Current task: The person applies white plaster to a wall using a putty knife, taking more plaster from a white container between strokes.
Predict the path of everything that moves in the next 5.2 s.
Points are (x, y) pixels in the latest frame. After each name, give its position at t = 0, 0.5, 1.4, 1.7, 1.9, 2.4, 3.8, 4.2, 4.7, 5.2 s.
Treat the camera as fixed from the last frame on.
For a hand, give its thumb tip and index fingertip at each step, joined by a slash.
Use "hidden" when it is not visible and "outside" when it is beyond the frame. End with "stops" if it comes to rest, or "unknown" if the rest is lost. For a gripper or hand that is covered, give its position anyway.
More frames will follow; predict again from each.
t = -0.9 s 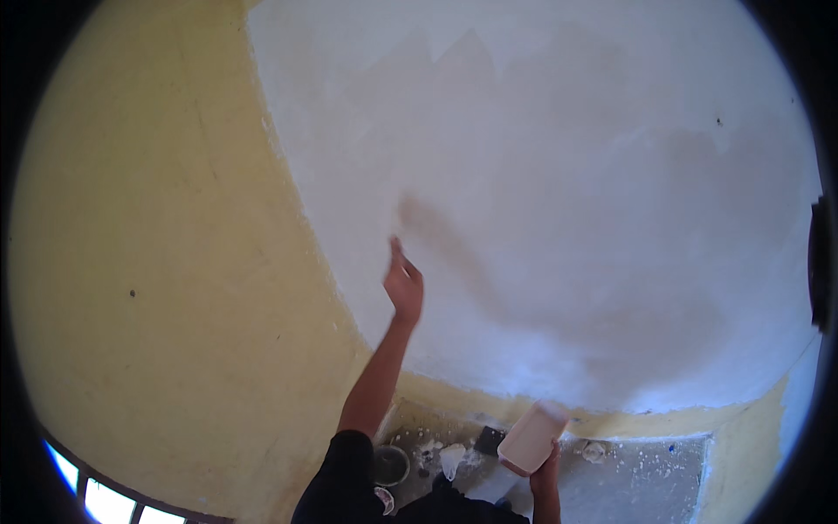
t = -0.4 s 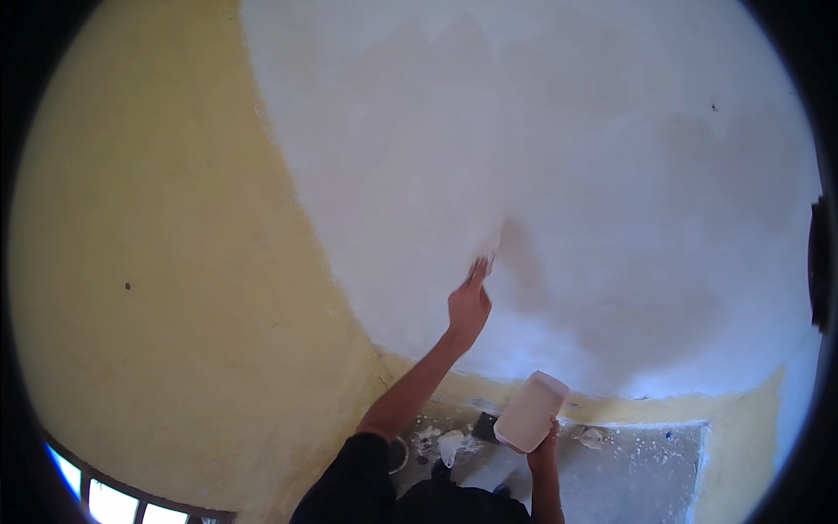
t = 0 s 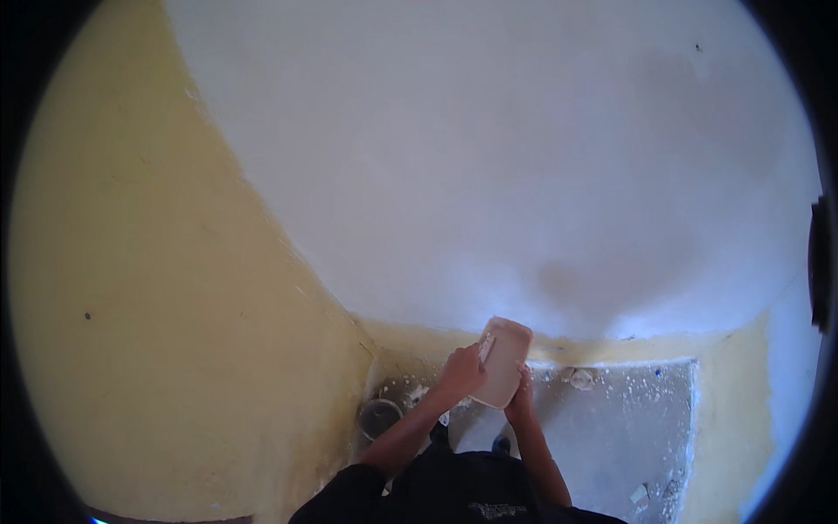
plaster-covered putty knife: (486, 348) (493, 356) (403, 182) (499, 194) (441, 225) (380, 159) (376, 136) (492, 176) (458, 239) (356, 171)
white rectangular plaster container: (500, 363) (491, 362) (554, 365) (596, 376) (582, 371) (585, 376) (546, 348) (550, 344) (542, 342) (540, 347)
left hand: (483, 362)/(479, 355) (483, 361)/(484, 351) (413, 219)/(404, 198) (505, 232)/(501, 203) (450, 255)/(444, 240) (399, 181)/(389, 164) (398, 164)/(380, 145) (483, 219)/(478, 190) (451, 266)/(451, 246) (377, 204)/(360, 184)
right hand: (519, 367)/(511, 359) (514, 364)/(507, 357) (582, 372)/(564, 361) (616, 383)/(606, 371) (597, 383)/(596, 370) (612, 377)/(598, 368) (567, 349)/(552, 345) (572, 345)/(558, 340) (563, 345)/(554, 339) (561, 343)/(551, 338)

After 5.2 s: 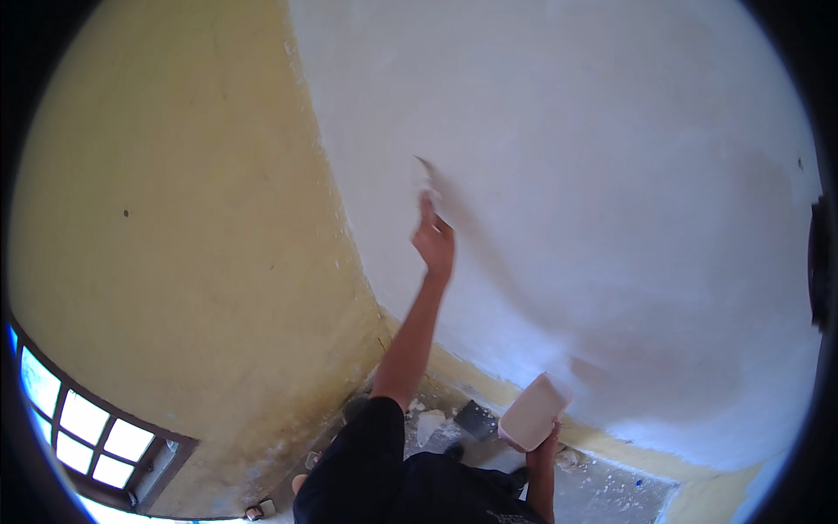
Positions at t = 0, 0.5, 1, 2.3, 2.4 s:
plaster-covered putty knife: (427, 182) (528, 350) (518, 388) (433, 274) (419, 253)
white rectangular plaster container: (533, 413) (532, 397) (518, 394) stops
left hand: (436, 220)/(426, 195) (510, 362)/(517, 348) (511, 400)/(509, 393) (421, 284)/(421, 270) (411, 268)/(408, 254)
right hand: (553, 418)/(547, 409) (551, 406)/(545, 396) (540, 401)/(532, 392) stops

